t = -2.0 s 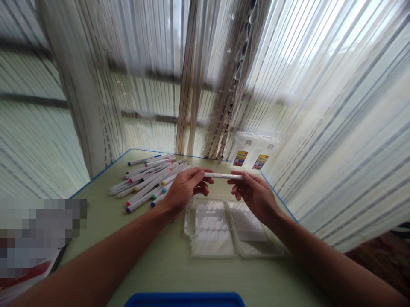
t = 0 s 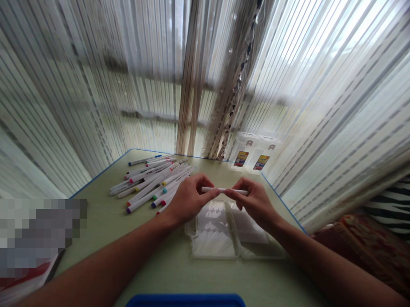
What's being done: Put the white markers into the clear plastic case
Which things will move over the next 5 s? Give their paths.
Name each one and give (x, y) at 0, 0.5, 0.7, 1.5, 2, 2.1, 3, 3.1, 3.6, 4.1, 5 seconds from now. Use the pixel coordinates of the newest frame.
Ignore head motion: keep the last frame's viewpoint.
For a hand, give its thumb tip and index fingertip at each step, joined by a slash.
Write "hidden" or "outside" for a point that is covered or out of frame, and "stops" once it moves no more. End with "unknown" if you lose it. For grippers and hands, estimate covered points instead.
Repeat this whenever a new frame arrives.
white marker with lime green end: (222, 190) (220, 181) (219, 181) (215, 180) (216, 183) (217, 184) (221, 186) (222, 187) (230, 197) (231, 200) (225, 191)
left hand: (221, 190)/(214, 192) (209, 175)/(208, 177) (204, 174)/(206, 175) (204, 167)/(206, 169) (213, 174)/(216, 170) (215, 177)/(218, 171) (222, 186)/(227, 177) (225, 188)/(229, 178) (233, 206)/(239, 193) (234, 209)/(240, 197) (231, 200)/(236, 186)
right hand: (225, 193)/(235, 195) (234, 185)/(227, 183) (236, 184)/(226, 181) (229, 190)/(220, 185) (222, 199)/(221, 198) (221, 202)/(221, 200) (222, 202)/(220, 199) (222, 201)/(220, 199) (224, 199)/(221, 196) stops

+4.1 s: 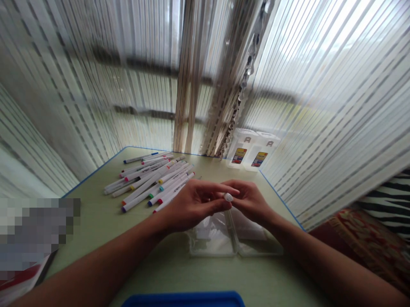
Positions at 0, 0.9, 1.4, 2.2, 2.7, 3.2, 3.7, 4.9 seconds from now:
white marker with lime green end: (229, 198) (223, 189) (220, 187) (218, 186) (216, 181) (219, 177) (220, 181) (229, 182)
left hand: (232, 207)/(238, 195) (228, 198)/(234, 184) (222, 190)/(227, 180) (208, 173)/(219, 180) (199, 168)/(208, 175) (205, 170)/(216, 167) (207, 177)/(222, 173) (222, 198)/(221, 200)
right hand: (222, 197)/(217, 193) (222, 196)/(218, 192) (219, 199)/(216, 194) (220, 197)/(217, 194) (224, 189)/(222, 188) (227, 186)/(224, 187) (224, 189)/(219, 185) (234, 182)/(228, 177)

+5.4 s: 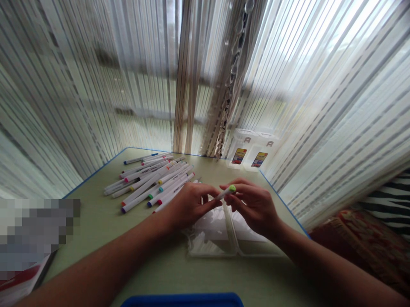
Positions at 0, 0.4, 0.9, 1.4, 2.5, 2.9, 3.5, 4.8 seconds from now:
white marker with lime green end: (225, 193) (223, 201) (222, 204) (233, 187) (204, 214) (197, 219) (196, 231) (196, 230)
left hand: (223, 203)/(226, 203) (223, 206)/(227, 205) (223, 207)/(227, 205) (222, 197)/(220, 194) (210, 182)/(211, 178) (202, 181)/(202, 179) (198, 188)/(205, 185) (193, 194)/(205, 192)
right hand: (227, 199)/(221, 193) (225, 209)/(219, 201) (225, 211)/(218, 201) (239, 191)/(243, 185) (202, 205)/(204, 183) (197, 210)/(196, 189) (196, 219)/(197, 199) (198, 241)/(193, 210)

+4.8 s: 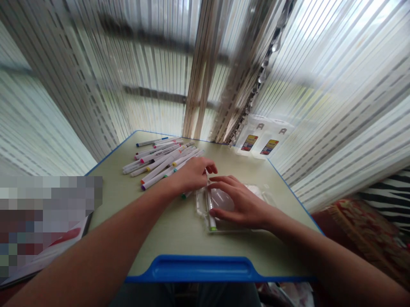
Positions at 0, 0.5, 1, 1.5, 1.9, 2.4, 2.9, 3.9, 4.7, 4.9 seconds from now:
white marker with blue cap: (152, 142) (152, 142) (152, 142) (152, 142) (152, 142) (152, 142) (172, 144) (219, 148) (230, 169) (232, 170)
left hand: (205, 176)/(216, 175) (204, 175)/(216, 175) (204, 176)/(217, 175) (204, 172)/(215, 170) (185, 151)/(192, 147) (183, 146)/(186, 144) (155, 135)/(151, 129) (236, 157)/(227, 159) (233, 180)/(232, 174) (234, 185)/(237, 175)
right hand: (213, 216)/(207, 190) (212, 224)/(203, 188) (212, 226)/(203, 189) (211, 217)/(205, 191) (222, 185)/(218, 181) (222, 190)/(216, 189) (220, 194)/(217, 195) (233, 171)/(229, 164) (251, 158)/(246, 148) (251, 158)/(247, 149)

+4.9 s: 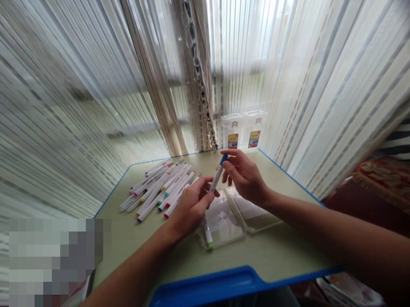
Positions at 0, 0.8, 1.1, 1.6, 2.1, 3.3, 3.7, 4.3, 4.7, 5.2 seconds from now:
white marker with blue cap: (217, 177) (218, 179) (218, 179) (216, 177) (215, 178) (202, 171) (204, 168) (207, 167) (211, 170) (212, 173)
left hand: (217, 195)/(220, 182) (215, 189)/(223, 180) (214, 190)/(224, 182) (215, 188)/(221, 177) (222, 193)/(223, 193) (182, 168)/(185, 167) (182, 167)/(185, 167) (189, 170)/(196, 166) (199, 179)/(205, 167) (197, 176)/(206, 175)
right hand: (224, 163)/(220, 155) (228, 160)/(222, 156) (228, 161)/(219, 157) (224, 166)/(214, 169) (213, 183)/(222, 193) (219, 172)/(214, 173) (226, 164)/(219, 164) (223, 165)/(220, 165) (225, 165)/(225, 165) (224, 166)/(224, 165)

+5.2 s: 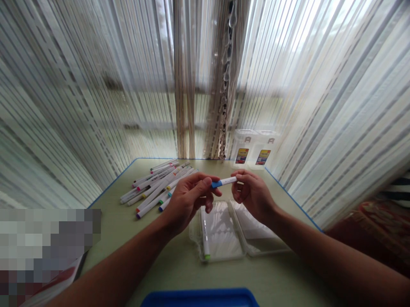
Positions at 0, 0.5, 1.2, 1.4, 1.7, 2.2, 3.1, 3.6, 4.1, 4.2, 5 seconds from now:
white marker with blue cap: (224, 182) (224, 180) (222, 180) (221, 181) (220, 183) (222, 186) (220, 185) (213, 180) (212, 181) (212, 181) (215, 175)
left hand: (212, 181)/(219, 182) (216, 185)/(220, 180) (213, 181)/(214, 183) (215, 185)/(215, 184) (216, 186)/(213, 187) (217, 188)/(215, 187) (207, 178)/(209, 181) (201, 174)/(201, 177) (199, 173)/(199, 176) (199, 173)/(198, 175) (201, 174)/(207, 171)
right hand: (236, 177)/(236, 176) (237, 176)/(237, 177) (238, 175)/(238, 178) (238, 175)/(237, 178) (236, 177)/(235, 180) (221, 190)/(226, 188) (223, 186)/(221, 187) (230, 182)/(221, 178) (229, 186)/(218, 177) (231, 184)/(219, 177) (233, 174)/(228, 176)

